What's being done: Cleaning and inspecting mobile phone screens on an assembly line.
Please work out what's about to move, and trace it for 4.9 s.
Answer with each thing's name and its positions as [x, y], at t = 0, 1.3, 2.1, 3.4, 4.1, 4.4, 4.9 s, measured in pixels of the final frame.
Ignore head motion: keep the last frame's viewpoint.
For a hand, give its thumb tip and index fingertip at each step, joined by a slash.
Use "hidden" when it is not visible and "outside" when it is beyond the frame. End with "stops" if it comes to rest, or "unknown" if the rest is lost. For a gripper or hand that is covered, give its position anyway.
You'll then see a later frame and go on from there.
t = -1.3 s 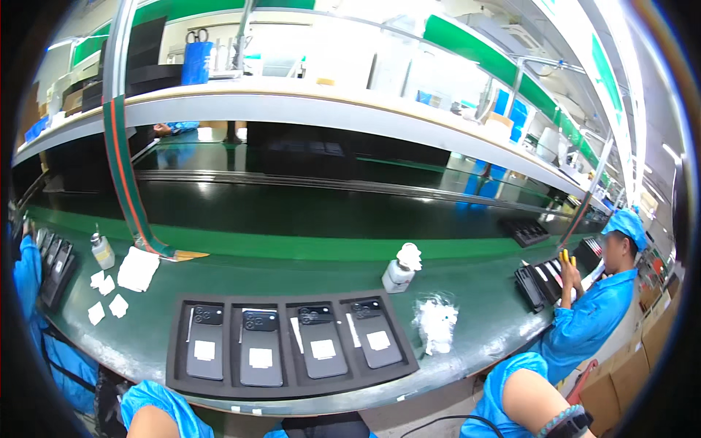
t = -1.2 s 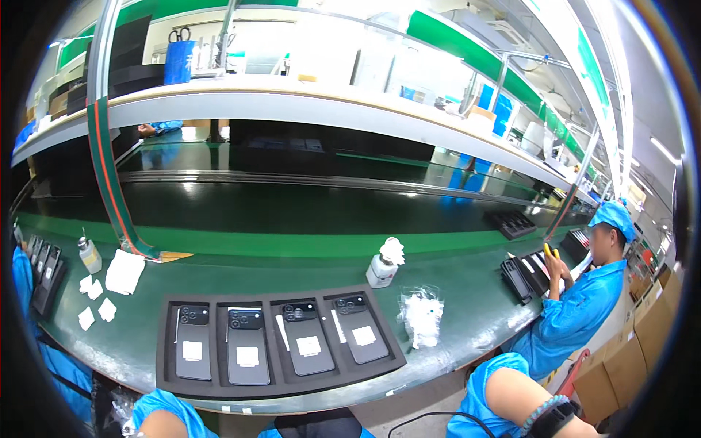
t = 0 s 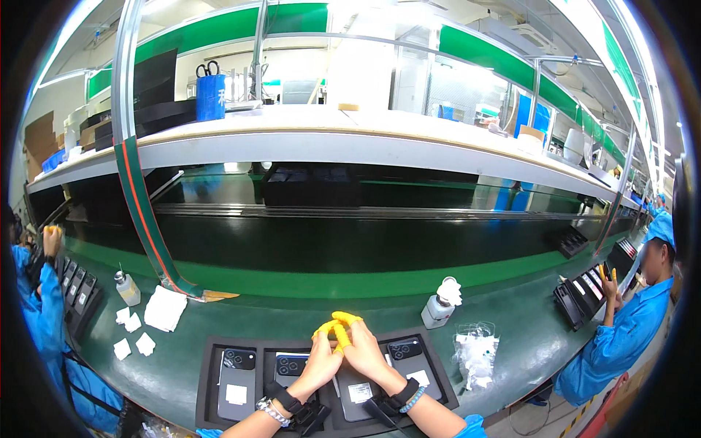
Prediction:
left hand: [339, 348]/[332, 324] outside/[520, 431] outside/[500, 430] [371, 320]/[386, 316] [351, 313]/[360, 310] [392, 361]/[392, 352] [414, 385]/[401, 367]
right hand: [343, 335]/[340, 314] [358, 313]/[347, 306] [349, 318]/[341, 311] [338, 340]/[333, 329] [370, 315]/[375, 293] [439, 295]/[444, 285] [466, 292]/[474, 276]

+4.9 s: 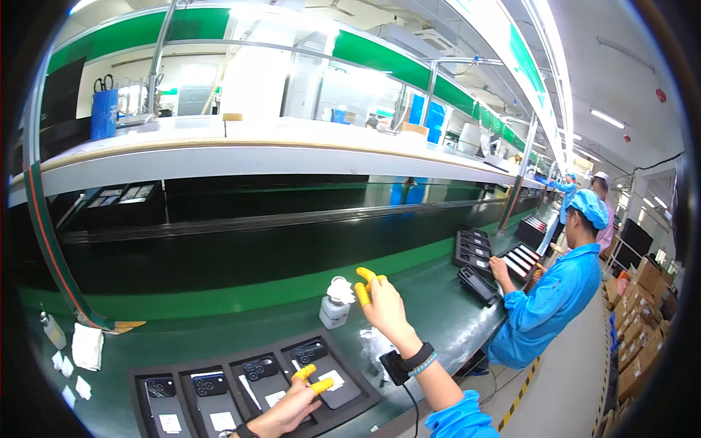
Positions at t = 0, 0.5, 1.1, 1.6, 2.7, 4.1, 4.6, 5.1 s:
dark gray smartphone with white label: [323, 372] [323, 372] [323, 372] [323, 372] [296, 356] [286, 370] stops
left hand: [328, 385]/[313, 370] [312, 381]/[310, 367] [301, 374]/[307, 366] [317, 386]/[307, 370] [288, 358]/[275, 343] [290, 379]/[285, 360] stops
right hand: [358, 289]/[364, 273] [338, 301]/[343, 292] [343, 304]/[344, 292] [344, 296]/[348, 291] [338, 298]/[343, 288] [337, 305]/[346, 287] [350, 291]/[352, 281] [353, 286]/[353, 279]

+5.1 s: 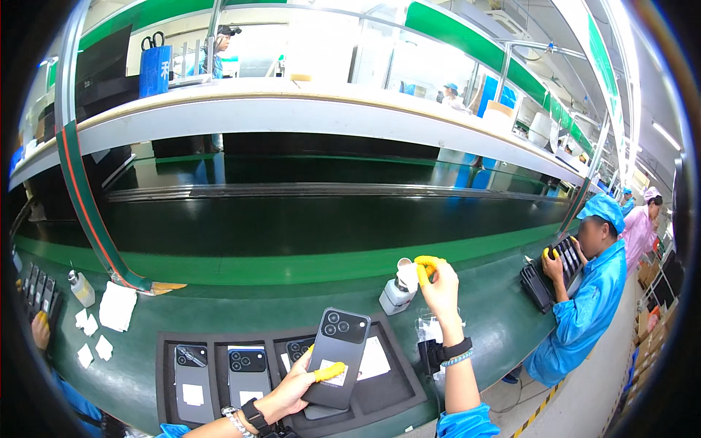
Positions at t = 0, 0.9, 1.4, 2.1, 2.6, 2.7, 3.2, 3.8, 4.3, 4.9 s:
dark gray smartphone with white label: [336, 358] [338, 359] [332, 354] [319, 359] [324, 365] [325, 365] [323, 362] [325, 362] [326, 364] [330, 368]
white cleaning wipe: [409, 277] [409, 276] [424, 280] [382, 351] [380, 352] [379, 353] [377, 352] [372, 356] [372, 350] [376, 349]
left hand: [337, 367]/[334, 345] [336, 367]/[334, 346] [330, 358]/[336, 342] [317, 350]/[345, 342] [321, 357]/[347, 354] [321, 358]/[347, 354] [314, 356]/[341, 353] [317, 357]/[339, 355] [324, 356]/[349, 354] [325, 362]/[347, 359]
right hand: [420, 270]/[421, 263] [416, 277]/[423, 273] [430, 264]/[432, 262] [406, 326]/[394, 326] [404, 326]/[388, 325] [402, 328]/[385, 325] [400, 331]/[391, 325] [392, 341]/[381, 334] [379, 336]/[381, 326] [387, 328]/[380, 320]

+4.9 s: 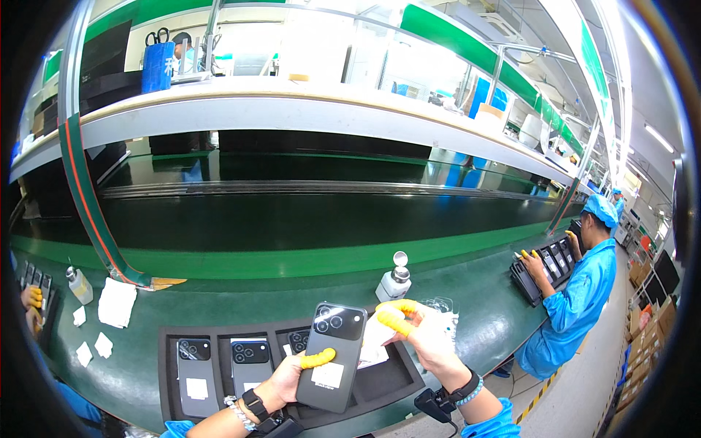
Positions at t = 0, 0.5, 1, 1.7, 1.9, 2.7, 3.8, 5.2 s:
dark gray smartphone with white label: [332, 357] [327, 355] [332, 359] [324, 351] [322, 350] [319, 347] [340, 361] [330, 349]
white cleaning wipe: [376, 337] [375, 343] [377, 341] [369, 340] [360, 345] [361, 345] [378, 348] [405, 277]
left hand: [327, 351]/[347, 349] [322, 350]/[350, 343] [329, 353]/[350, 347] [321, 345]/[343, 343] [318, 341]/[341, 338] [317, 337]/[340, 336] [335, 359]/[347, 355] [324, 346]/[342, 341]
right hand: [387, 315]/[380, 309] [391, 318]/[379, 315] [389, 318]/[381, 314] [382, 324]/[384, 315] [369, 336]/[371, 324] [365, 349]/[369, 326] [360, 358]/[363, 344] [399, 283]/[407, 269]

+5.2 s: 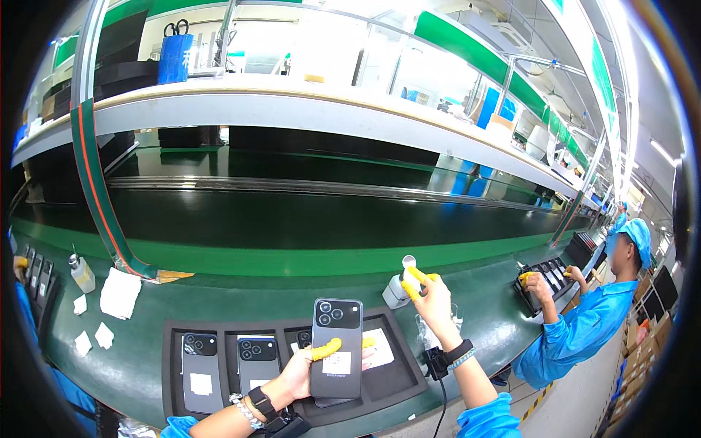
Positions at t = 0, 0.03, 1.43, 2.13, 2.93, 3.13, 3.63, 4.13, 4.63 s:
dark gray smartphone with white label: [336, 348] [336, 348] [340, 353] [272, 327] [279, 335] [279, 336] [289, 339] [295, 342] [308, 337]
white cleaning wipe: [412, 280] [411, 280] [411, 277] [327, 298] [310, 314] [317, 305] [316, 308] [320, 311] [324, 342]
left hand: [330, 345]/[348, 342] [331, 345]/[349, 342] [350, 350]/[363, 349] [274, 318]/[296, 320] [279, 326]/[297, 328] [282, 329]/[299, 331] [293, 333]/[307, 332] [312, 348]/[317, 337] [319, 362]/[319, 342]
right hand: [405, 286]/[414, 273] [406, 286]/[414, 273] [421, 286]/[416, 278] [335, 318]/[326, 297] [331, 326]/[312, 311] [336, 322]/[319, 306] [333, 327]/[320, 312] [334, 334]/[322, 313] [330, 366]/[322, 347]

